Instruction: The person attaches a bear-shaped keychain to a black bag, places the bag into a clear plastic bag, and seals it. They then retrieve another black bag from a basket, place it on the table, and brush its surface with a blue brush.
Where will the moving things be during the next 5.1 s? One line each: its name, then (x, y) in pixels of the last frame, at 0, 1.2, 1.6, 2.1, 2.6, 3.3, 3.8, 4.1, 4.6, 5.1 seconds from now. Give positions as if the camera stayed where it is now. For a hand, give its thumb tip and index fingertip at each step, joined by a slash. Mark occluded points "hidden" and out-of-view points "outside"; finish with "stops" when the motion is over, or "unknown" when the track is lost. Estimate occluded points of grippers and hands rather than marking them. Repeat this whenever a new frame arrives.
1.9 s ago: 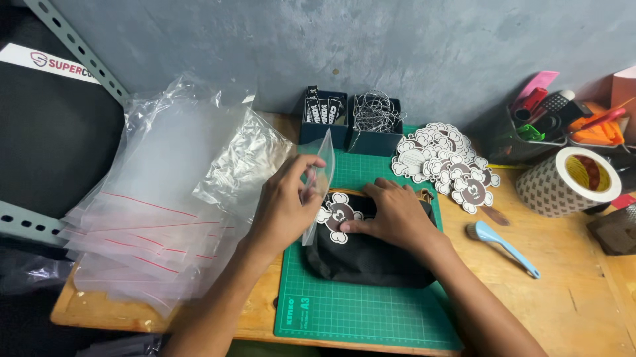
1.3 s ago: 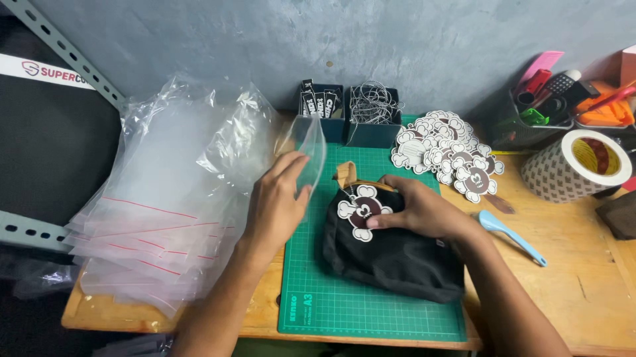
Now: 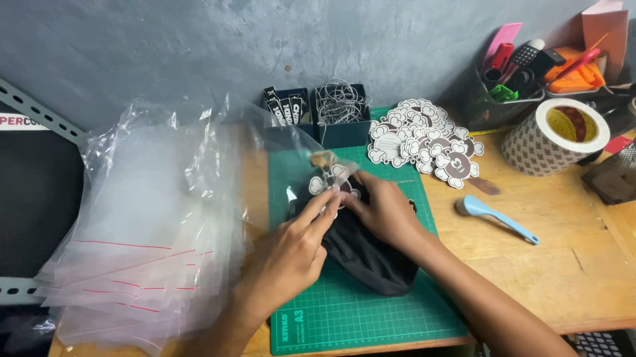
black pouch with bear-shaped tag: (356, 233) (358, 237) (322, 219) (315, 207) (281, 202) (296, 202) (303, 210) (303, 208) (308, 214) (318, 217)
clear plastic zip bag: (298, 169) (283, 186) (280, 190) (277, 195) (269, 200) (306, 203) (310, 206) (310, 205) (315, 216) (328, 215)
left hand: (313, 243)/(342, 197) (319, 242)/(330, 189) (335, 254)/(356, 194) (317, 232)/(317, 170) (325, 234)/(323, 168) (332, 209)/(336, 171) (330, 224)/(324, 173) (329, 225)/(325, 174) (344, 225)/(326, 176) (359, 253)/(329, 202)
right hand: (340, 195)/(349, 188) (362, 235)/(378, 198) (355, 213)/(358, 198) (361, 201)/(367, 187) (343, 203)/(340, 175) (389, 183)/(387, 185) (326, 210)/(334, 169) (326, 210)/(333, 170) (366, 194)/(370, 164) (376, 177)/(378, 149)

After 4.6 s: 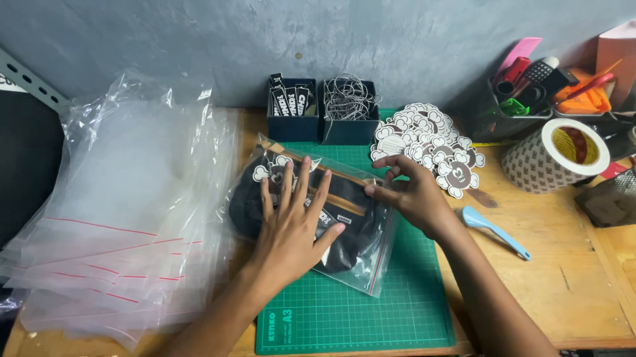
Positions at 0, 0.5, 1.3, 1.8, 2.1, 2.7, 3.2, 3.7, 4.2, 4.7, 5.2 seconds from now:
black pouch with bear-shaped tag: (306, 210) (314, 214) (302, 234) (303, 235) (303, 230) (298, 222) (301, 222) (299, 223) (304, 226) (326, 225) (329, 219)
clear plastic zip bag: (313, 213) (325, 212) (317, 232) (319, 233) (318, 227) (313, 214) (314, 220) (311, 222) (315, 223) (329, 224) (334, 216)
left hand: (344, 225)/(329, 173) (356, 255)/(329, 200) (366, 157)/(369, 155) (373, 161)/(373, 159) (369, 151)/(368, 152) (350, 127)/(345, 132) (374, 237)/(377, 198) (371, 232)/(375, 193) (370, 234)/(377, 195) (289, 208)/(269, 227) (277, 255)/(263, 250)
right hand: (367, 195)/(373, 165) (379, 178)/(383, 151) (376, 167)/(373, 169) (374, 167)/(371, 167) (371, 171)/(370, 174) (382, 196)/(382, 198) (384, 213)/(385, 221) (392, 230)/(395, 240) (401, 246)/(405, 259) (390, 217)/(394, 215) (389, 216)/(392, 186)

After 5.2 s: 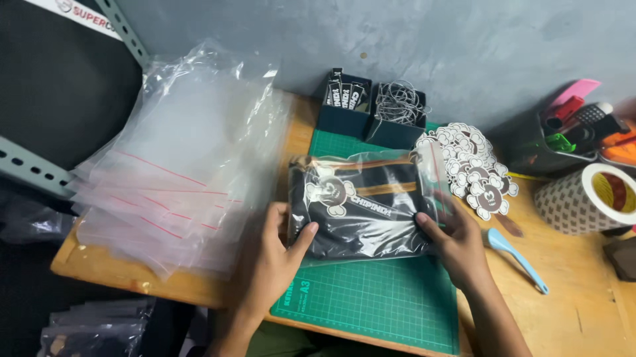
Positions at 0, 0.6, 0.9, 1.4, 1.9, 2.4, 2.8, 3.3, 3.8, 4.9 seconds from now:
black pouch with bear-shaped tag: (360, 208) (169, 244) outside outside outside outside outside outside hidden hidden
clear plastic zip bag: (366, 206) (168, 240) outside outside outside outside outside outside hidden hidden
left hand: (312, 225)/(299, 218) (80, 329)/(98, 303) outside outside outside outside outside (235, 170)/(250, 164) (468, 206)/(465, 221) outside
right hand: (419, 215)/(427, 190) (232, 203)/(226, 189) outside/(1, 273) (72, 332)/(83, 326) (120, 325)/(115, 307) (96, 324)/(88, 309) outside (291, 167)/(287, 158) (489, 216)/(472, 229) outside

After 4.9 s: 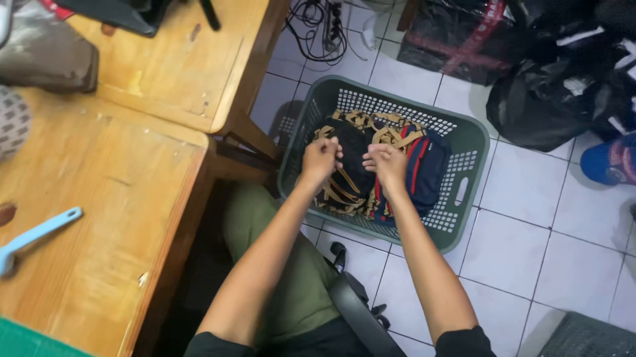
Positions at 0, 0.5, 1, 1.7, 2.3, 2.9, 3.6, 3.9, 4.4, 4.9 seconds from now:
black shoulder bag with tan strap: (346, 164) (345, 160) (349, 150) (259, 137) outside outside outside outside outside outside
light blue brush: (35, 235) (35, 235) (35, 235) (35, 235) (35, 235) outside outside outside outside outside
left hand: (337, 140)/(342, 149) (329, 167)/(338, 171) (343, 160)/(319, 154) (186, 148)/(216, 187) outside outside outside outside outside outside
right hand: (371, 150)/(371, 146) (360, 161)/(369, 144) (374, 146)/(374, 142) (349, 107)/(329, 102) outside outside outside outside outside outside

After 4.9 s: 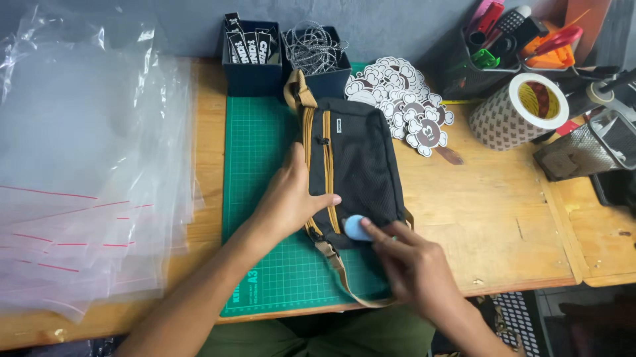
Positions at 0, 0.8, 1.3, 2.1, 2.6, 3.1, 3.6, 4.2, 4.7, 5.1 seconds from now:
black shoulder bag with tan strap: (350, 171) (352, 181) (350, 187) (334, 182) (337, 188) (336, 196) (332, 195) (331, 195) (325, 197) (325, 196)
light blue brush: (383, 241) (435, 209) (377, 173) (345, 127) (370, 111) (321, 134) (349, 107) (378, 115) (366, 164) (364, 134)
left hand: (338, 200)/(303, 146) (341, 213)/(299, 136) (338, 245)/(332, 144) (324, 240)/(306, 133) (334, 244)/(304, 144) (333, 252)/(300, 158) (334, 253)/(298, 159) (330, 253)/(298, 159) (317, 254)/(314, 165) (316, 254)/(308, 158)
right hand: (379, 248)/(363, 220) (432, 211)/(421, 196) (373, 176)/(365, 171) (335, 140)/(338, 127) (365, 117)/(370, 111) (309, 146)/(313, 134) (338, 117)/(341, 100) (376, 121)/(372, 110) (351, 170)/(346, 163) (363, 140)/(357, 134)

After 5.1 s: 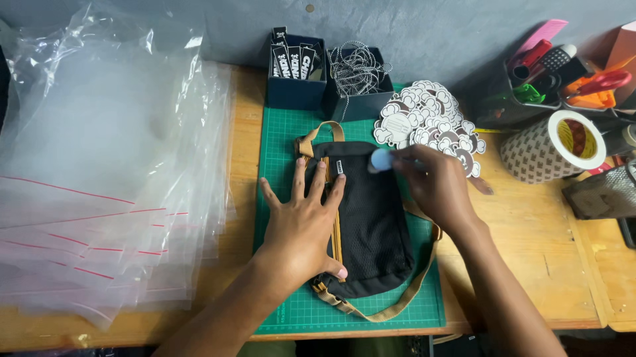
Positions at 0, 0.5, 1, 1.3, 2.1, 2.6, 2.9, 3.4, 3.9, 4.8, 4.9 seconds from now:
light blue brush: (402, 161) (369, 175) (376, 158) (369, 171) (387, 223) (428, 245) (438, 201) (414, 182) (417, 173) (416, 258) (420, 213)
left hand: (345, 278)/(342, 179) (346, 280)/(327, 178) (345, 277)/(335, 184) (343, 277)/(332, 183) (345, 282)/(328, 185) (344, 282)/(328, 183) (343, 284)/(330, 185) (330, 287)/(349, 189) stops
right hand: (398, 165)/(393, 158) (356, 174)/(353, 168) (367, 158)/(364, 154) (354, 173)/(353, 167) (376, 229)/(373, 224) (420, 249)/(416, 245) (437, 203)/(435, 205) (406, 184)/(406, 184) (407, 175)/(407, 170) (406, 262)/(404, 259) (411, 219)/(411, 210)

